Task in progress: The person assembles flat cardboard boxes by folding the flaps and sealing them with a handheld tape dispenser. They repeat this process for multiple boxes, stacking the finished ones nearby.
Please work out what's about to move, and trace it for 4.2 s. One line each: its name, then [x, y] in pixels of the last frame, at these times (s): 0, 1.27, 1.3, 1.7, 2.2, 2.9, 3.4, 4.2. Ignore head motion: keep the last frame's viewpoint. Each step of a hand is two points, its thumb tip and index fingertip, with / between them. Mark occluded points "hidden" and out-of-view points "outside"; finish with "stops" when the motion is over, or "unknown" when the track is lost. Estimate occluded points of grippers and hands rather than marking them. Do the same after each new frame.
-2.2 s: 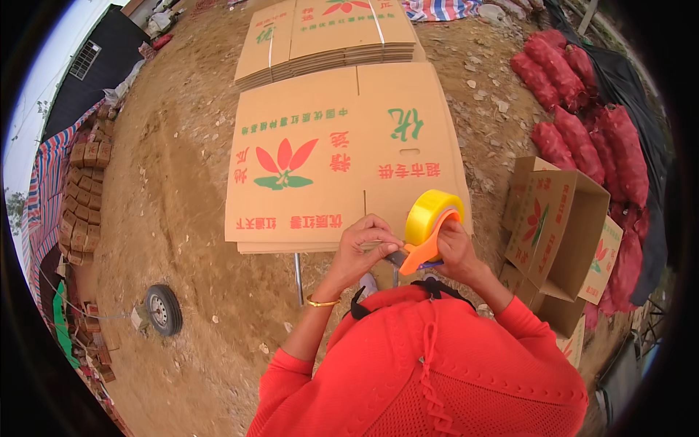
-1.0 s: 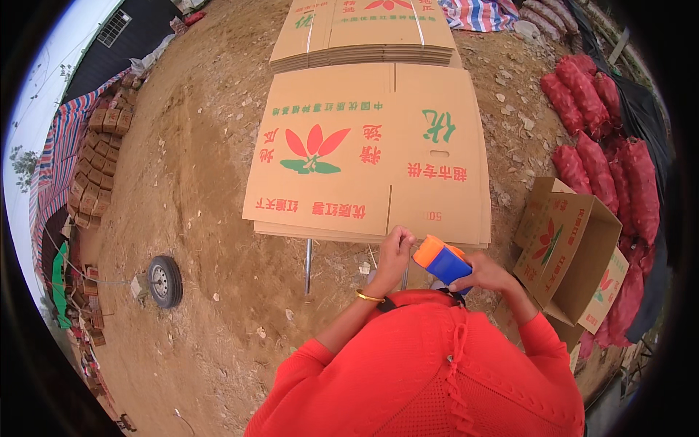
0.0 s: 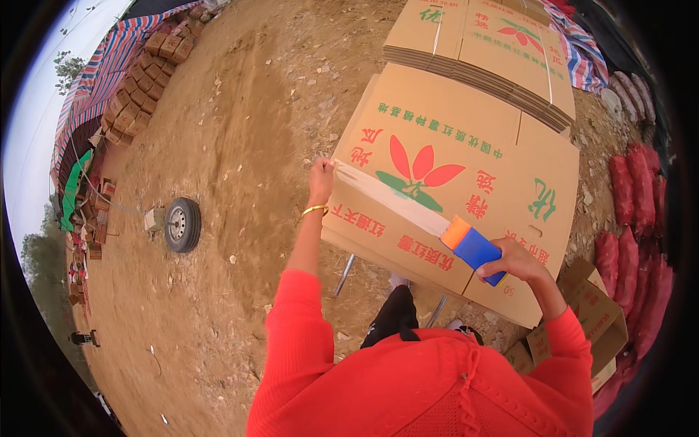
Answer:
orange and blue tape dispenser: [473, 248] [464, 231] [463, 231] [466, 234] [466, 236] [460, 231] [462, 229] [557, 237]
left hand: [332, 161]/[329, 167] [321, 198]/[324, 203] [321, 200]/[323, 204] [317, 214]/[319, 220] [317, 222]/[319, 226] [336, 232]/[339, 235] [330, 216]/[327, 227] [326, 209]/[317, 217]
right hand: [482, 272]/[482, 264] [474, 248]/[474, 243] [474, 248]/[475, 243] [477, 249]/[477, 244] [477, 250]/[475, 244] [472, 244]/[470, 239] [469, 237]/[472, 236] [568, 247]/[573, 241]

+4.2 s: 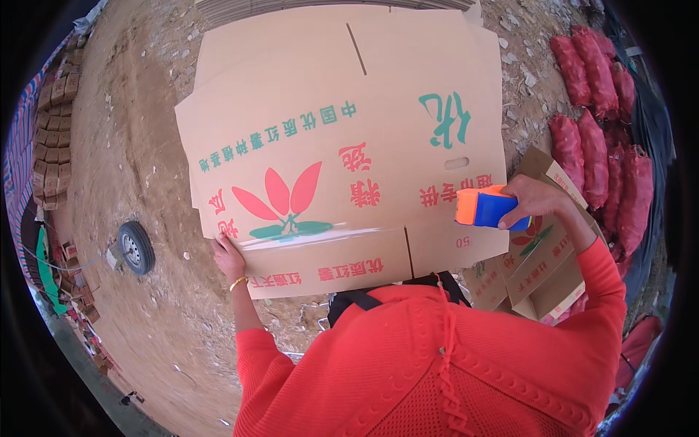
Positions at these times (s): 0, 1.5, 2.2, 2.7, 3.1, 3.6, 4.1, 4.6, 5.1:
orange and blue tape dispenser: [490, 209] [524, 183] [516, 183] [514, 191] [522, 191] [589, 100] hidden outside [394, 226]
printed cardboard box: [344, 158] [362, 150] [371, 146] [358, 149] [380, 138] outside hidden outside [288, 91]
left hand: [220, 234]/[220, 237] [287, 224]/[256, 220] [501, 207]/[510, 172] [360, 280]/[369, 252] [328, 269]/[335, 244] [106, 123]/[64, 132] unknown
right hand: [504, 228]/[515, 211] [529, 196]/[535, 188] [521, 195]/[522, 186] [518, 201]/[513, 196] [526, 188]/[512, 189] [621, 90]/[601, 81] unknown

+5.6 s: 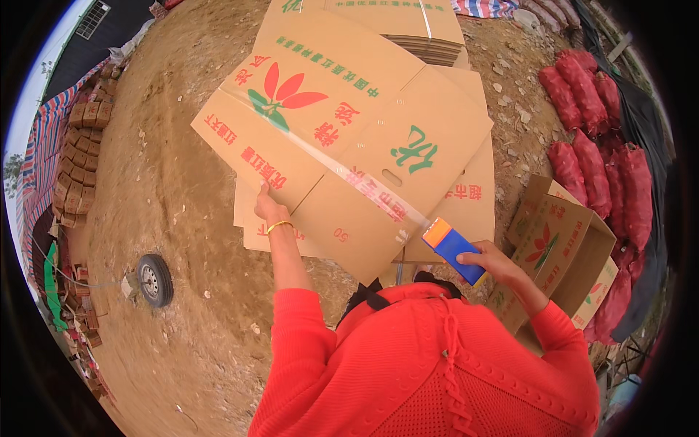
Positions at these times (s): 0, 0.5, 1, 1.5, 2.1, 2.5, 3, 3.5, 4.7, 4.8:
orange and blue tape dispenser: [454, 251] [450, 268] [450, 264] [444, 245] [442, 253] [443, 250] [448, 250] [476, 248] [473, 230] [475, 231]
printed cardboard box: [344, 142] [346, 144] [345, 143] [349, 141] [347, 146] [356, 138] [362, 143] [407, 132] [410, 123] [403, 127]
left hand: [263, 179]/[268, 182] [263, 180]/[269, 180] [266, 187]/[271, 188] [284, 186]/[259, 196] [247, 111]/[231, 111] [339, 171]/[322, 149] [393, 266]/[403, 237] [420, 271]/[441, 241] [420, 265]/[441, 237] [412, 265]/[432, 236]
right hand: [460, 257]/[455, 259] [453, 271]/[451, 272] [451, 267]/[449, 266] [449, 260]/[462, 260] [450, 266]/[459, 268] [445, 264]/[454, 263] [443, 261]/[443, 256] [464, 258]/[453, 257] [450, 230]/[445, 236] [459, 230]/[453, 235]

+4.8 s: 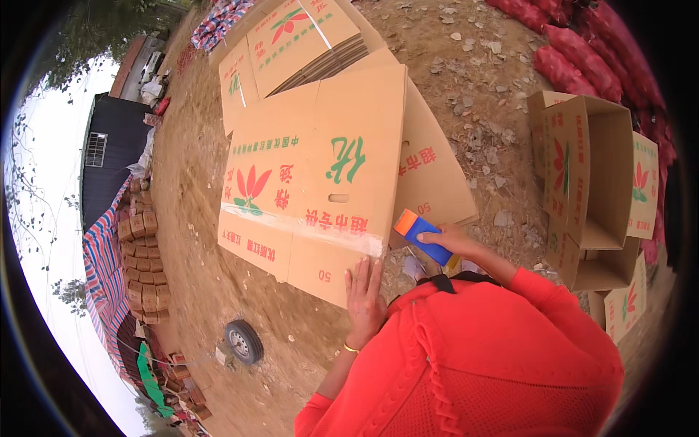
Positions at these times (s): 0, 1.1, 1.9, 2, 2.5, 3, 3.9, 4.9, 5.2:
orange and blue tape dispenser: [425, 238] [454, 222] [406, 108] [403, 103] [375, 105] stops
printed cardboard box: [312, 184] [318, 196] [315, 205] [317, 203] [316, 204] [312, 205] [335, 252] [358, 355] [391, 357]
left hand: [373, 291]/[378, 261] [366, 268]/[369, 263] [340, 294]/[338, 288] [342, 291]/[341, 284] [344, 292]/[345, 285] [348, 293]/[348, 286] [389, 334]/[391, 324] [322, 361]/[308, 376] [374, 364]/[358, 379]
right hand: [421, 238]/[426, 240] [459, 216]/[462, 225] [405, 124]/[420, 112] [402, 121]/[416, 109] [374, 148]/[375, 129] [362, 151]/[371, 140] [378, 202]/[367, 192] [402, 341]/[396, 334] [431, 342]/[423, 339]

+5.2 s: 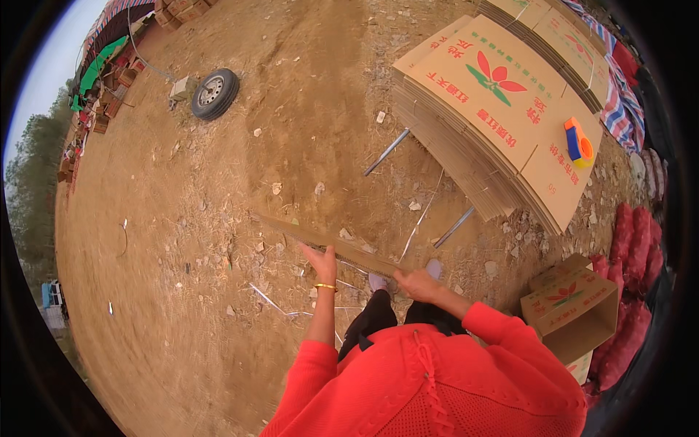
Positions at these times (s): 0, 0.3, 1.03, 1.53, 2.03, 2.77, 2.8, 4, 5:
printed cardboard box: [355, 257] [360, 258] [358, 254] [354, 255] [352, 248] [419, 311] [421, 312] [373, 285] [376, 285]
left hand: [332, 244]/[299, 239] [338, 246]/[309, 240] [345, 243]/[316, 237] [343, 260]/[316, 256] [339, 286]/[317, 273] [321, 304]/[313, 300] [329, 309]/[321, 305] [317, 296]/[309, 302] [324, 318]/[316, 291]
right hand: [400, 285]/[397, 275] [400, 282]/[392, 268] [382, 268]/[382, 261] [393, 249]/[398, 247] [387, 217]/[392, 215] [443, 291]/[444, 290] [443, 293]/[444, 292] [358, 251]/[357, 245] [433, 279]/[442, 265]

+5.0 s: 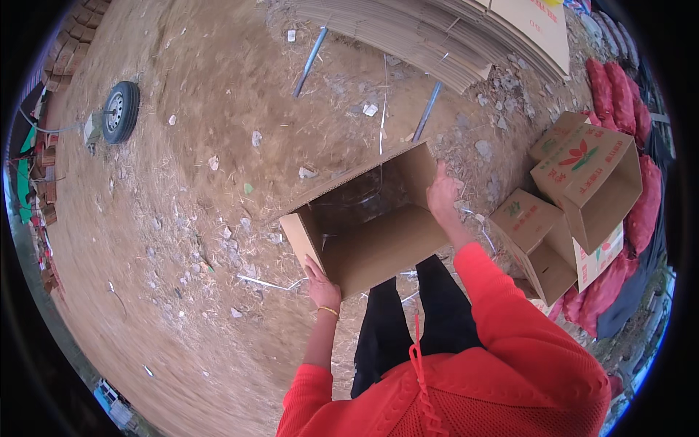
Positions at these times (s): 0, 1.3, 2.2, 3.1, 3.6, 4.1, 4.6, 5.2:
left hand: [328, 285]/[302, 258] [331, 279]/[305, 253] [334, 264]/[319, 238] [313, 275]/[312, 264] [327, 261]/[293, 259] [330, 258]/[296, 259] [320, 249]/[291, 254] [307, 235]/[289, 238]
right hand: [434, 184]/[439, 162] [416, 239]/[429, 207] [424, 274]/[406, 233] [424, 247]/[413, 237] [383, 216]/[374, 204] [376, 199]/[362, 189] [373, 224]/[361, 203] [371, 225]/[363, 204]

